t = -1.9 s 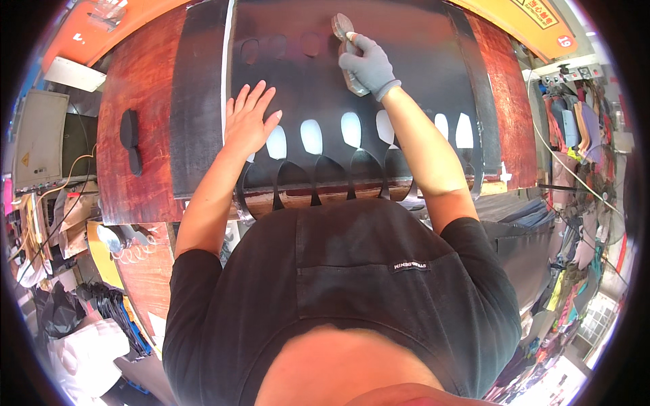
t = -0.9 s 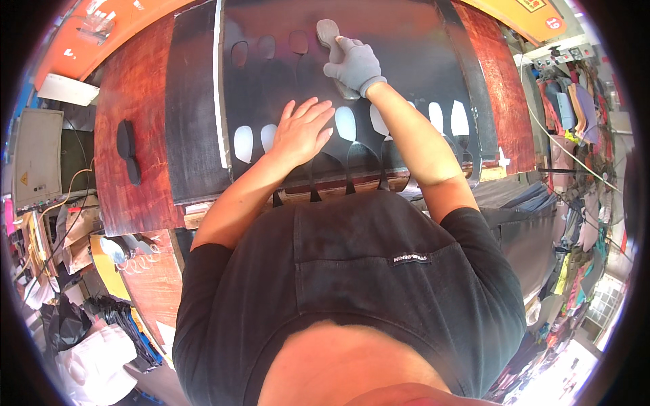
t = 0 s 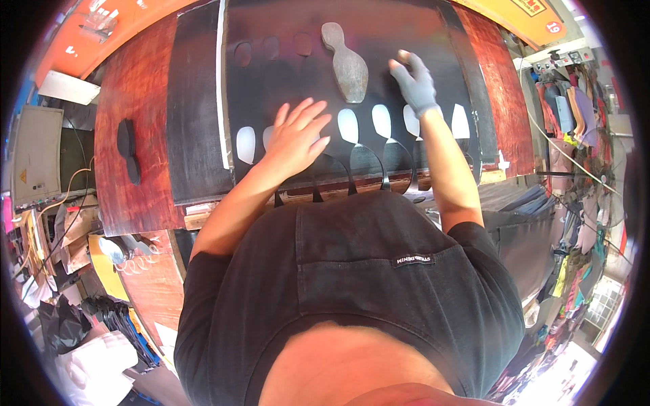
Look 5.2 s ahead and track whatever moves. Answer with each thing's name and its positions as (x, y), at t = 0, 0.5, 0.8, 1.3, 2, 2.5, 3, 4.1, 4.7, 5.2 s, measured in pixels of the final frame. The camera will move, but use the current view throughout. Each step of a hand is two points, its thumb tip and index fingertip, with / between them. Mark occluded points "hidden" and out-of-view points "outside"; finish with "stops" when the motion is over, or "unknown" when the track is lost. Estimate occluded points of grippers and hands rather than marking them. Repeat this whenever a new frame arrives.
sole-shaped metal cutting die: (346, 64) (346, 64) (346, 64) (346, 64) (346, 64) (346, 64) (346, 64) (386, 200) (389, 211) (389, 211)
black sheet with sole-shaped cutouts: (341, 107) (347, 103) (355, 108) (363, 138) (369, 165) (363, 188) (378, 261) (386, 289) stops
red wooden sliding press table: (315, 110) (324, 109) (336, 118) (351, 135) (354, 165) (348, 199) (359, 273) (370, 294) (370, 294) (378, 290)
left hand: (323, 140)/(325, 118) (262, 196)/(260, 197) (261, 191)/(257, 188) (268, 185)/(256, 185) (262, 184)/(250, 183) (281, 232)/(271, 233) (306, 308)/(294, 307) (366, 296)/(367, 285) (353, 328)/(351, 331) (339, 326)/(334, 326)
right hand: (391, 64)/(399, 56) (474, 157)/(479, 155) (471, 147)/(474, 144) (535, 122)/(524, 115) (470, 133)/(471, 133) (476, 175)/(475, 172) (483, 238)/(484, 231) (383, 252)/(392, 228) (453, 251)/(465, 234) (473, 271)/(473, 267)

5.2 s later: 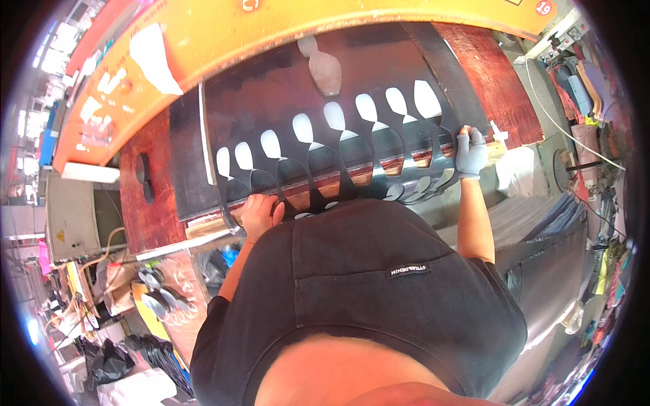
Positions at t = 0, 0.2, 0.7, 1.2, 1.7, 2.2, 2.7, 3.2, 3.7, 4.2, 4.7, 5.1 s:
sole-shaped metal cutting die: (322, 67) (322, 67) (322, 67) (322, 67) (322, 67) (322, 67) (363, 166) (404, 158) (400, 165) (361, 102) stops
black sheet with sole-shaped cutouts: (320, 112) (326, 123) (344, 156) (349, 166) (357, 186) (375, 257) (384, 280) (384, 280) (384, 280) (390, 285) (363, 200) (339, 153)
red wooden sliding press table: (310, 120) (320, 133) (337, 149) (344, 154) (347, 194) (360, 266) (375, 283) (375, 283) (375, 283) (381, 284) (360, 205) (339, 155)
left hand: (283, 203)/(275, 201) (289, 195)/(273, 201) (286, 190)/(273, 201) (284, 188)/(270, 199) (311, 245)/(295, 254) (336, 338)/(326, 338) (394, 307)/(389, 291) (396, 309)/(392, 292) (396, 309)/(392, 292) (355, 353)/(353, 353) (314, 271)/(303, 275) (278, 194)/(268, 202)
right hand: (462, 131)/(463, 131) (462, 116)/(462, 114) (471, 103)/(466, 102) (464, 121)/(466, 125) (486, 166)/(488, 169) (506, 232)/(505, 233) (375, 254)/(385, 222) (416, 238)/(422, 202) (413, 243)/(420, 215) (516, 247)/(524, 231) (506, 189)/(506, 189) (475, 38)/(465, 38)

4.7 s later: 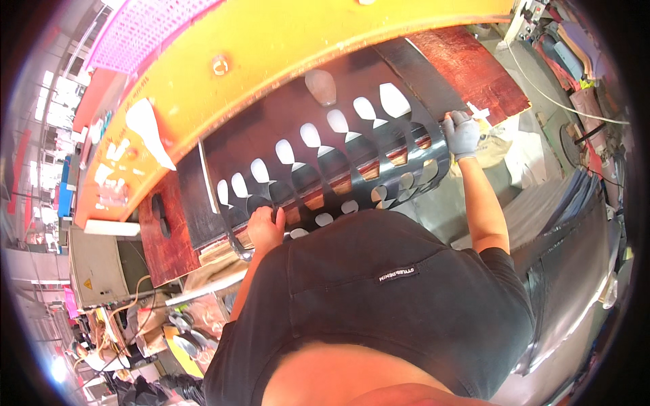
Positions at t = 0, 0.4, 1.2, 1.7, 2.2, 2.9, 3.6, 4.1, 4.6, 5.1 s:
sole-shaped metal cutting die: (320, 86) (320, 86) (320, 86) (320, 86) (320, 86) (320, 86) (320, 86) (359, 119) (367, 119) (367, 124)
black sheet with sole-shaped cutouts: (310, 144) (301, 125) (311, 121) (309, 139) (313, 162) (307, 194) (316, 182) stops
red wooden sliding press table: (310, 150) (303, 126) (317, 107) (305, 141) (310, 171) (319, 195) stops
left hand: (281, 211)/(272, 214) (253, 156)/(246, 163) (236, 142)/(231, 151) (257, 189)/(250, 197) (279, 252)/(271, 259) (271, 297)/(261, 293) (351, 213)/(340, 185) stops
right hand: (448, 116)/(450, 118) (364, 3)/(363, 7) (379, 68)/(385, 72) (421, 107)/(427, 108) (403, 122)/(406, 100) (389, 166)/(396, 137) (388, 155)/(396, 131) (341, 127)/(341, 119) (358, 149)/(359, 115) (359, 137)/(363, 109)

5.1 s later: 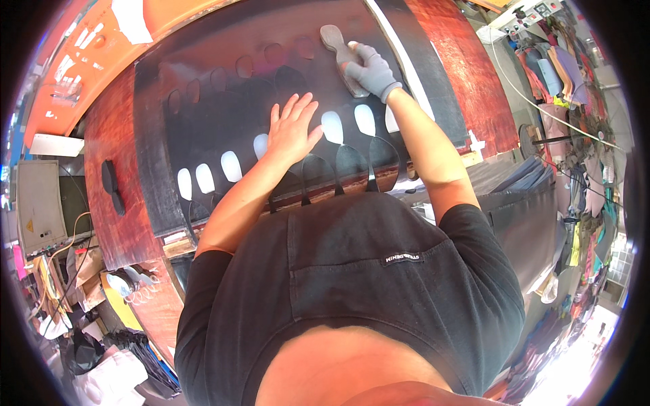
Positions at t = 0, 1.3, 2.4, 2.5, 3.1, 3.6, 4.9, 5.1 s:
sole-shaped metal cutting die: (345, 61) hidden hidden hidden (404, 225) (399, 231) (436, 240) (438, 242)
black sheet with sole-shaped cutouts: (282, 104) (278, 131) (303, 160) (307, 164) (324, 225) (330, 241) stops
red wooden sliding press table: (289, 112) (297, 131) (321, 167) (325, 171) (337, 233) (351, 263) stops
left hand: (320, 128)/(315, 103) (248, 185)/(244, 195) (267, 229)/(262, 235) (271, 238)/(266, 244) (312, 318)/(308, 322) (344, 333)/(345, 333) (395, 282)/(393, 268) (394, 282)/(392, 266)
right hand: (344, 67)/(351, 46) (486, 85)/(475, 81) (437, 179)/(438, 175) (439, 188)/(440, 184) (452, 258)/(458, 246) (389, 248)/(407, 221) (441, 229)/(437, 219) (423, 251)/(436, 225)

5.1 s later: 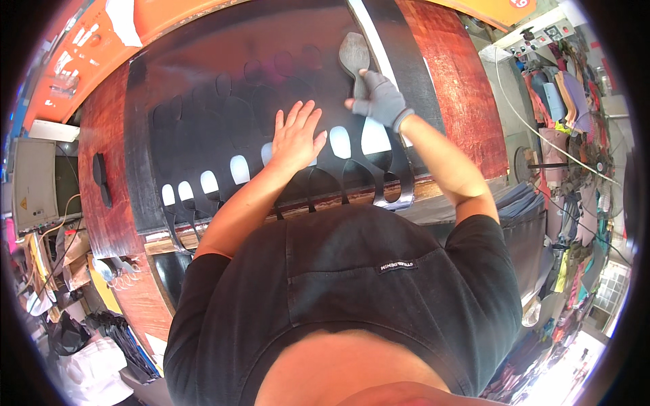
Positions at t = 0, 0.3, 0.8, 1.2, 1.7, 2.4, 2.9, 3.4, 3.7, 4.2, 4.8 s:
sole-shaped metal cutting die: (359, 69) (357, 67) (354, 63) (408, 346) stops
black sheet with sole-shaped cutouts: (270, 117) (270, 117) (270, 117) (270, 117) (264, 116) (270, 145) (278, 182) (273, 185) (277, 193) (291, 271) (309, 318)
red wooden sliding press table: (284, 122) (284, 122) (284, 122) (284, 122) (277, 126) (284, 161) (304, 187) (307, 185) (304, 213) (311, 309) (321, 351)
left hand: (322, 135)/(317, 111) (322, 134)/(316, 110) (323, 132)/(318, 109) (324, 130)/(319, 108) (254, 200)/(252, 197) (246, 200)/(233, 195) (234, 202)/(223, 198) (225, 195)/(214, 191) (245, 225)/(232, 221) (291, 309)/(280, 307) (308, 340)/(299, 340)
right hand: (353, 100)/(362, 69) (353, 99)/(359, 74) (355, 100)/(360, 75) (412, 101)/(414, 95) (418, 164)/(421, 166) (440, 138)/(435, 128) (398, 161)/(401, 160) (390, 152)/(393, 153) (406, 179)/(407, 177) (401, 258)/(410, 248) (322, 316)/(318, 313)

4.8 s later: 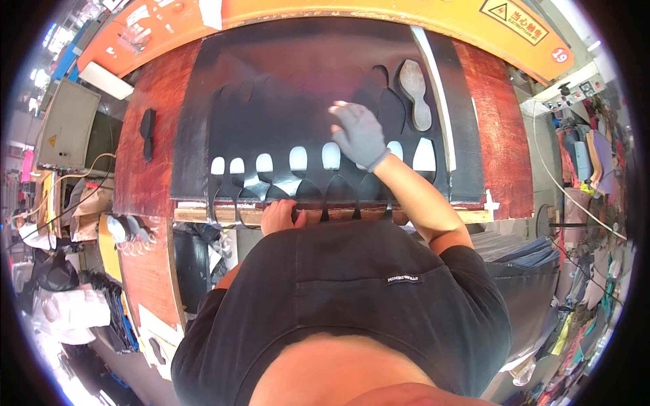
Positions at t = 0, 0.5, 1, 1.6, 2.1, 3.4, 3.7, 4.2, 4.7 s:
black sheet with sole-shaped cutouts: (320, 132) (320, 132) (320, 132) (320, 132) (320, 132) (336, 135) (338, 137) (334, 153) (338, 166)
left hand: (302, 212)/(294, 202) (306, 219)/(296, 212) (309, 222)/(300, 215) (314, 221)/(306, 213) (312, 217)/(304, 209) (319, 217)/(308, 204) (319, 218)/(308, 203) (319, 219)/(309, 204) (257, 269)/(256, 255)
right hand: (338, 131)/(336, 113) (309, 141)/(304, 122) (273, 161)/(272, 144) (245, 201)/(229, 177) unknown

